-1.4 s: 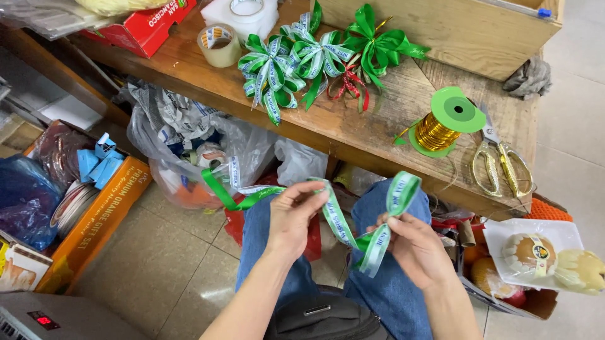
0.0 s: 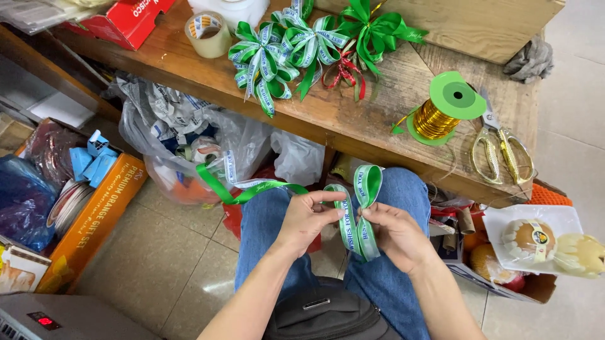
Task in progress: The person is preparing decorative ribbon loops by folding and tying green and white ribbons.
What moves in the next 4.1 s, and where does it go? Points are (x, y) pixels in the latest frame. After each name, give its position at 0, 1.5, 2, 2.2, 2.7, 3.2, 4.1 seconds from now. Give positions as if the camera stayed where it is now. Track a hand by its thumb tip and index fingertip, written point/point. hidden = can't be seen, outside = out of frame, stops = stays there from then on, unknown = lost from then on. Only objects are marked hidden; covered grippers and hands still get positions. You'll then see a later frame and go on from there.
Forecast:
green and white printed ribbon: (359, 215) (352, 216) (351, 217) (351, 218) (349, 217) (346, 220) (352, 218)
left hand: (343, 213)/(344, 193) (344, 223)/(350, 203) (344, 221)/(351, 201) (347, 223)/(346, 191) (342, 219)/(335, 193) (338, 221)/(339, 196) (345, 215)/(345, 208)
right hand: (361, 208)/(362, 213) (353, 215)/(353, 216) (351, 215)/(351, 217) (351, 216)/(353, 221) (348, 214)/(351, 215) (344, 221)/(346, 213) (354, 213)/(352, 213)

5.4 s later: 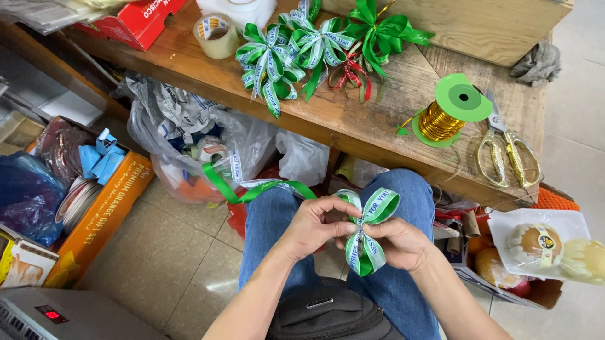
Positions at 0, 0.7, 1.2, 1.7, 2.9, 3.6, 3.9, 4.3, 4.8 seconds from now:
green and white printed ribbon: (360, 227) (360, 223) (421, 198) (416, 226) (501, 262) (500, 254) (449, 240) (421, 224) (442, 248)
left hand: (357, 229)/(360, 214) (357, 222)/(354, 182) (385, 216)/(386, 202) (365, 186)/(377, 181) (361, 210)/(365, 201) (358, 204)/(361, 201) (373, 207)/(371, 203) (363, 196)/(363, 192) (332, 217)/(342, 191)
right hand: (354, 226)/(345, 215) (359, 220)/(351, 213) (425, 196)/(420, 192) (419, 239)/(415, 239) (512, 277)/(491, 265) (508, 268)/(490, 250) (449, 245)/(450, 244) (428, 225)/(424, 224) (450, 261)/(443, 261)

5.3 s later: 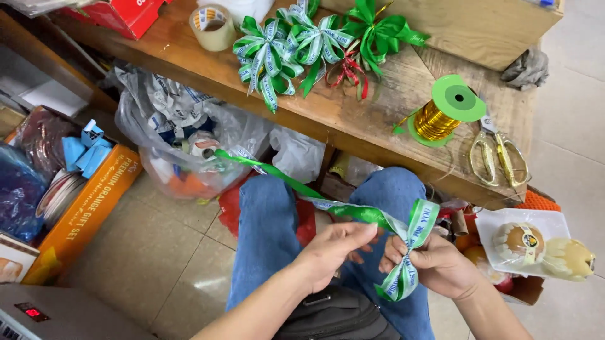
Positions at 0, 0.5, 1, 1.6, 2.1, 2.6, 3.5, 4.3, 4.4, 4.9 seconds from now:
green and white printed ribbon: (407, 249) (394, 257) (383, 250) (390, 245) (383, 247) (374, 232) (357, 248) (375, 245) (375, 241) (386, 244)
left hand: (375, 229)/(384, 235) (369, 214)/(365, 218) (360, 202)/(360, 206) (369, 220)/(373, 231) (358, 212)/(350, 221) (361, 231)/(364, 227) (363, 224)/(358, 226) (368, 221)/(359, 225) (367, 220)/(359, 222) (342, 197)/(344, 204)
right hand: (408, 254)/(404, 255) (395, 266)/(388, 265) (382, 254)/(376, 240) (391, 249)/(384, 220) (383, 249)/(374, 229) (377, 240)/(378, 222) (374, 251)/(364, 233) (374, 246)/(374, 241) (377, 243)/(376, 238) (392, 239)/(388, 235)

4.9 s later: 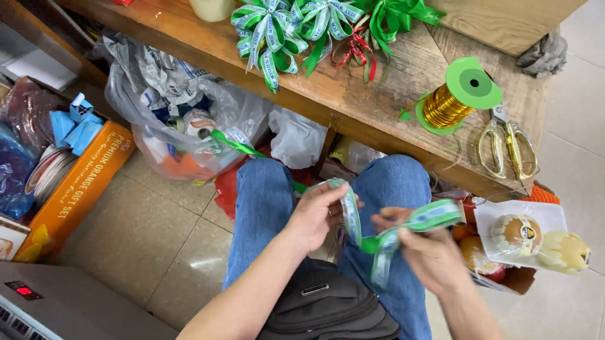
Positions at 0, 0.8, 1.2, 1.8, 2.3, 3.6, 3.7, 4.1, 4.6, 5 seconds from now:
green and white printed ribbon: (393, 235) (402, 227) (422, 222) (433, 221) (535, 223) (590, 180) (588, 161) outside (395, 256) (364, 276)
left hand: (348, 184)/(349, 192) (329, 192)/(327, 196) (313, 186)/(314, 181) (316, 190)/(314, 186) (397, 204)/(401, 187) (387, 216)/(373, 215) (387, 215)/(371, 212) (377, 191)/(366, 199) (512, 106)/(470, 115) (373, 174)/(353, 186)
right hand: (400, 230)/(396, 226) (409, 220)/(409, 215) (429, 219)/(431, 215) (445, 214)/(446, 216) (541, 220)/(556, 211) (596, 165)/(598, 161) (592, 147)/(591, 145) outside (355, 260)/(358, 251) (362, 288)/(347, 285)

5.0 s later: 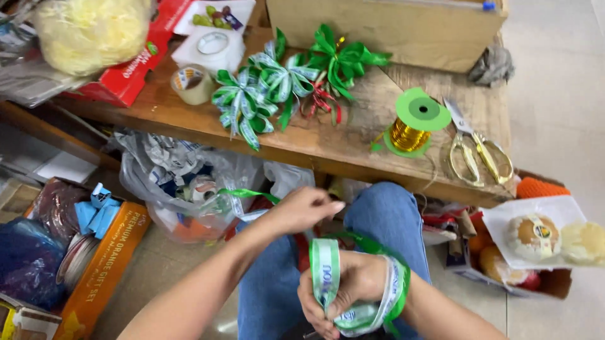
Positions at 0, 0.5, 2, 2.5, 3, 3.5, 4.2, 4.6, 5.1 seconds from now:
green and white printed ribbon: (345, 304) (327, 315) (393, 225) (385, 228) (382, 233) (374, 234) (346, 253) (344, 252) (341, 253)
left hand: (345, 205)/(332, 219) (375, 238)/(370, 255) (326, 274)/(318, 259) (324, 268)/(313, 261) (305, 255)/(295, 253) (314, 266)/(302, 267) (333, 237)/(312, 227) (338, 253)/(333, 242) (333, 258)/(331, 246)
right hand: (328, 315)/(319, 315) (311, 330)/(306, 332) (406, 218)/(404, 215) (397, 221)/(397, 217) (395, 230)/(395, 224) (383, 228)/(380, 224) (349, 252)/(341, 245) (346, 249)/(338, 244) (339, 248)/(335, 247)

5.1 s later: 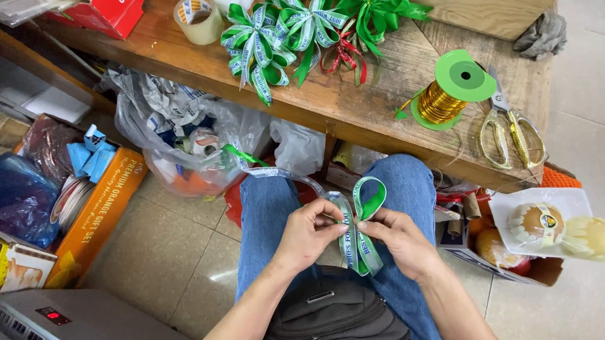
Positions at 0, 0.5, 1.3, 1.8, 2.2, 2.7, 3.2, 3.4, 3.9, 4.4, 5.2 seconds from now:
green and white printed ribbon: (355, 226) (354, 225) (353, 225) (353, 225) (353, 225) (355, 229) (361, 240) (360, 238) (421, 246) (438, 249) (504, 246)
left hand: (345, 230)/(344, 218) (346, 228)/(348, 217) (347, 228)/(350, 209) (348, 229)/(350, 207) (350, 230)/(351, 208) (353, 232)/(355, 204) (360, 246)/(363, 213) (360, 245)/(362, 209) (382, 231)/(387, 196) (390, 219)/(397, 211) (407, 215)/(396, 191)
right hand: (355, 221)/(350, 219) (353, 222)/(350, 220) (355, 225)/(349, 221) (355, 225)/(350, 221) (354, 226)/(354, 223) (352, 227)/(349, 219) (355, 241)/(349, 222) (357, 238)/(351, 222) (420, 248)/(413, 245) (439, 250)/(431, 247) (502, 252)/(483, 253)

